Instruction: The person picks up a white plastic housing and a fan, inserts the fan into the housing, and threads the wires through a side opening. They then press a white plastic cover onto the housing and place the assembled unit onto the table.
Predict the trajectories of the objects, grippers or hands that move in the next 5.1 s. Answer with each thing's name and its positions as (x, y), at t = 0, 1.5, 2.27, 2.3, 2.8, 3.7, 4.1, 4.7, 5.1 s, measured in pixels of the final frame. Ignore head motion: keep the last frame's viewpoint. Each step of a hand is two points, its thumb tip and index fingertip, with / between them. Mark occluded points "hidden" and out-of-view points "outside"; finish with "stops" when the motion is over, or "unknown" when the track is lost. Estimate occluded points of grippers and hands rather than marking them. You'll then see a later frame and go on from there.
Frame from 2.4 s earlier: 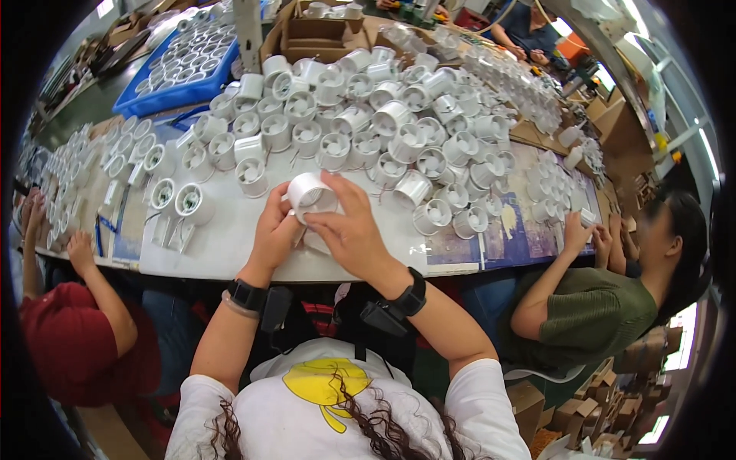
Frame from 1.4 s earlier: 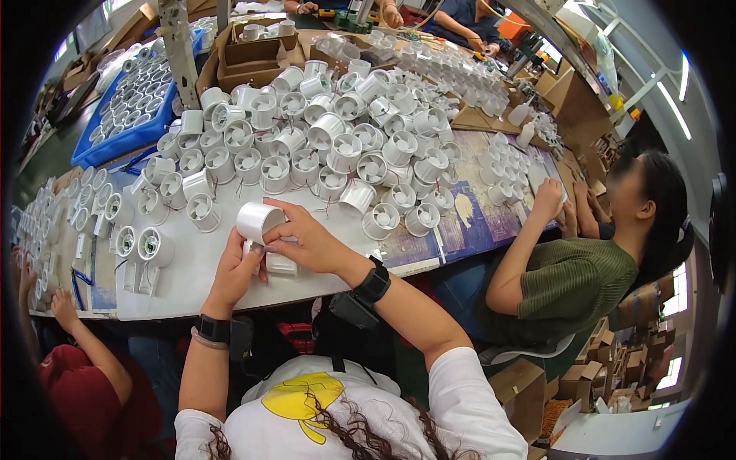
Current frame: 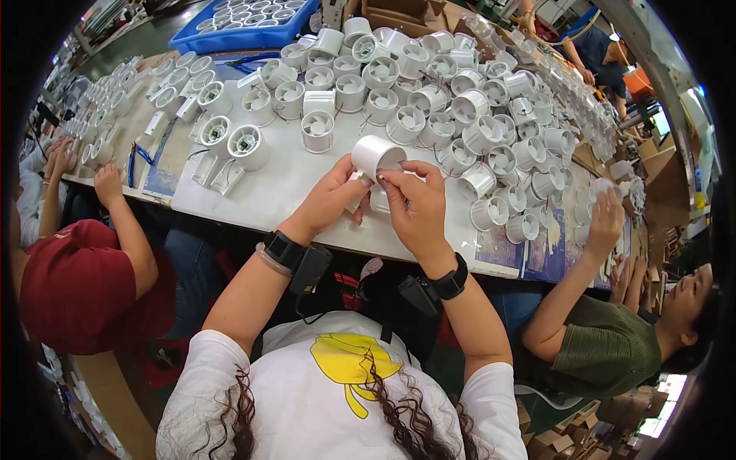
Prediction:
white plastic fan housing with handle: (377, 160) (381, 173) (373, 164) (373, 163) (371, 154) (382, 181) (390, 179) (384, 176) (386, 188)
white round fan module with wires: (378, 199) (378, 199) (378, 199) (378, 199) (412, 189) (411, 176) (402, 166) (391, 166) (391, 177)
left hand: (367, 182)/(375, 162) (367, 194)/(378, 179) (368, 182)/(376, 171) (366, 181)/(375, 169) (366, 178)/(367, 155) (375, 189)/(366, 176) (377, 191)/(369, 179) (367, 192)/(367, 186) (362, 207)/(361, 200)
right hand: (388, 183)/(384, 174) (393, 198)/(387, 191) (397, 195)/(407, 167) (399, 197)/(411, 167) (411, 204)/(413, 161) (407, 190)/(401, 150) (401, 181)/(392, 141) (398, 185)/(382, 145) (395, 198)/(385, 154)

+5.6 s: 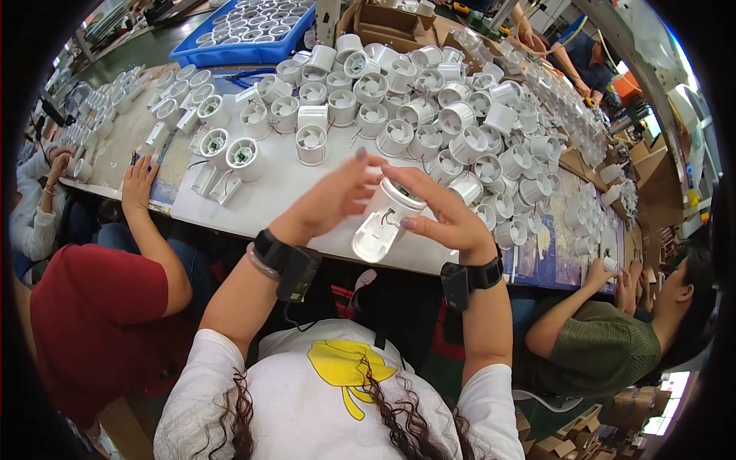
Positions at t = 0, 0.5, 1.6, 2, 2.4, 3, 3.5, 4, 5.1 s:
white plastic fan housing with handle: (388, 214) (389, 222) (381, 209) (372, 211) (374, 213) (365, 224) (385, 210) (396, 214) (391, 226)
white round fan module with wires: (404, 192) hidden (388, 183) (378, 186) (379, 190) (371, 198) (382, 188) hidden hidden
left hand: (362, 151)/(390, 171) (383, 172)/(405, 182) (369, 161)/(390, 170) (361, 163)/(383, 176) (363, 167)/(387, 184) (359, 181)/(376, 191) (378, 202)/(384, 161) (394, 233)/(408, 179) (397, 244)/(404, 210)
right hand: (403, 226)/(388, 171) (394, 195)/(375, 172) (400, 190)/(387, 175) (387, 209)/(391, 219) (392, 193)/(397, 216) (380, 218)/(379, 206) (403, 193)/(402, 182) (410, 191)/(408, 177) (414, 172)/(414, 165)

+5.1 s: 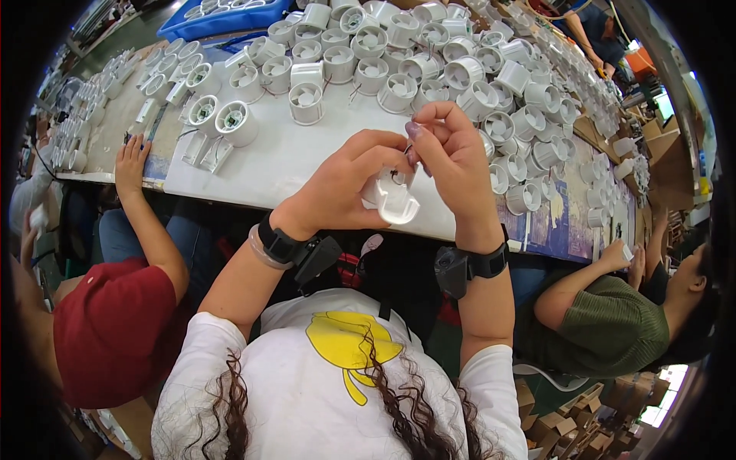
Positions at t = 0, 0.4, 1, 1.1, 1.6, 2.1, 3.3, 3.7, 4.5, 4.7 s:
white plastic fan housing with handle: (391, 190) (388, 192) (391, 181) (390, 184) (386, 182) (382, 186) (376, 200) (379, 199) (396, 183) (388, 187)
left hand: (399, 210)/(405, 171) (398, 214)/(403, 174) (401, 195)/(412, 159) (400, 196)/(411, 161) (397, 192)/(406, 158) (394, 193)/(400, 160) (392, 209)/(385, 158) (395, 213)/(391, 157) (399, 212)/(398, 139) (377, 170)/(403, 138)
right hand: (415, 130)/(415, 122) (417, 145)/(393, 124) (417, 142)/(387, 116) (415, 143)/(386, 118) (416, 145)/(388, 117) (411, 148)/(387, 119) (391, 187)/(384, 145) (393, 185)/(388, 171) (413, 157)/(410, 148) (409, 160)/(406, 152)

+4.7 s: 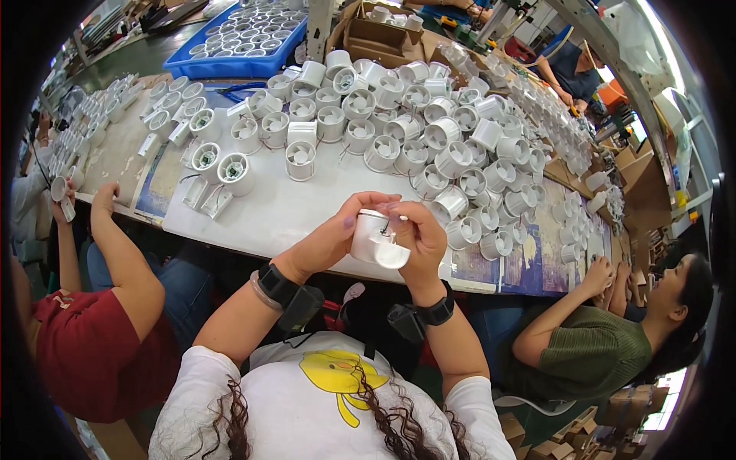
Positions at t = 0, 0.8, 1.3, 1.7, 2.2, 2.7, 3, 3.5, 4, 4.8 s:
white plastic fan housing with handle: (376, 238) (376, 245) (374, 247) (378, 247) (369, 252) (360, 242) (367, 254) (390, 232) (392, 250) (379, 231)
left hand: (367, 224)/(389, 194) (383, 229)/(390, 218) (379, 220)/(385, 216) (379, 223)/(386, 220) (379, 229)/(384, 222) (366, 217)/(366, 212) (373, 230)/(377, 225) (394, 255)/(390, 197) (401, 273)/(403, 215) (391, 256)/(392, 201)
right hand: (394, 214)/(391, 208) (385, 217)/(382, 208) (389, 241)/(380, 231) (389, 217)/(384, 217) (384, 212)/(376, 205) (384, 219)/(368, 209) (384, 223)/(366, 223) (411, 202)/(399, 198) (417, 218)/(407, 214) (403, 213)/(397, 203)

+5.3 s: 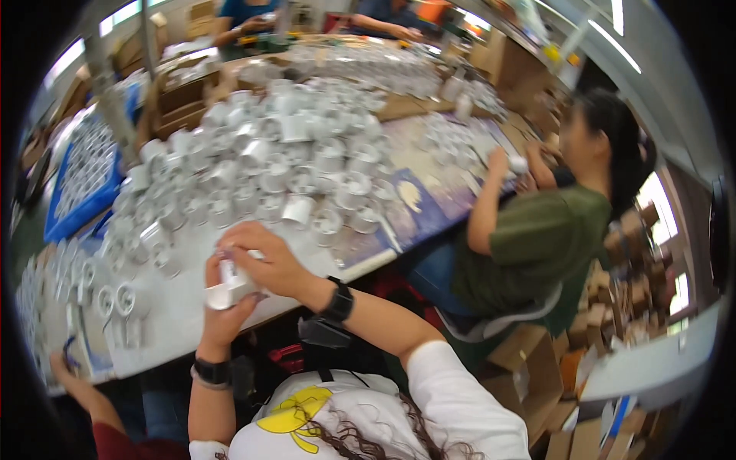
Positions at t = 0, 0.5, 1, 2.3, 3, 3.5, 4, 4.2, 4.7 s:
white plastic fan housing with handle: (233, 285) (203, 291) (213, 289) (218, 275) (231, 279) (237, 279) stops
left hand: (250, 298)/(224, 253) (226, 289)/(193, 252) (240, 290)/(198, 250) (249, 280)/(204, 244) (256, 287)/(194, 240) (258, 282)/(196, 240) (260, 281)/(206, 241) stops
right hand: (230, 254)/(222, 251) (206, 250)/(203, 254) (205, 259)/(196, 263) (213, 256)/(208, 250) (217, 238)/(208, 254) (216, 251)/(210, 260) stops

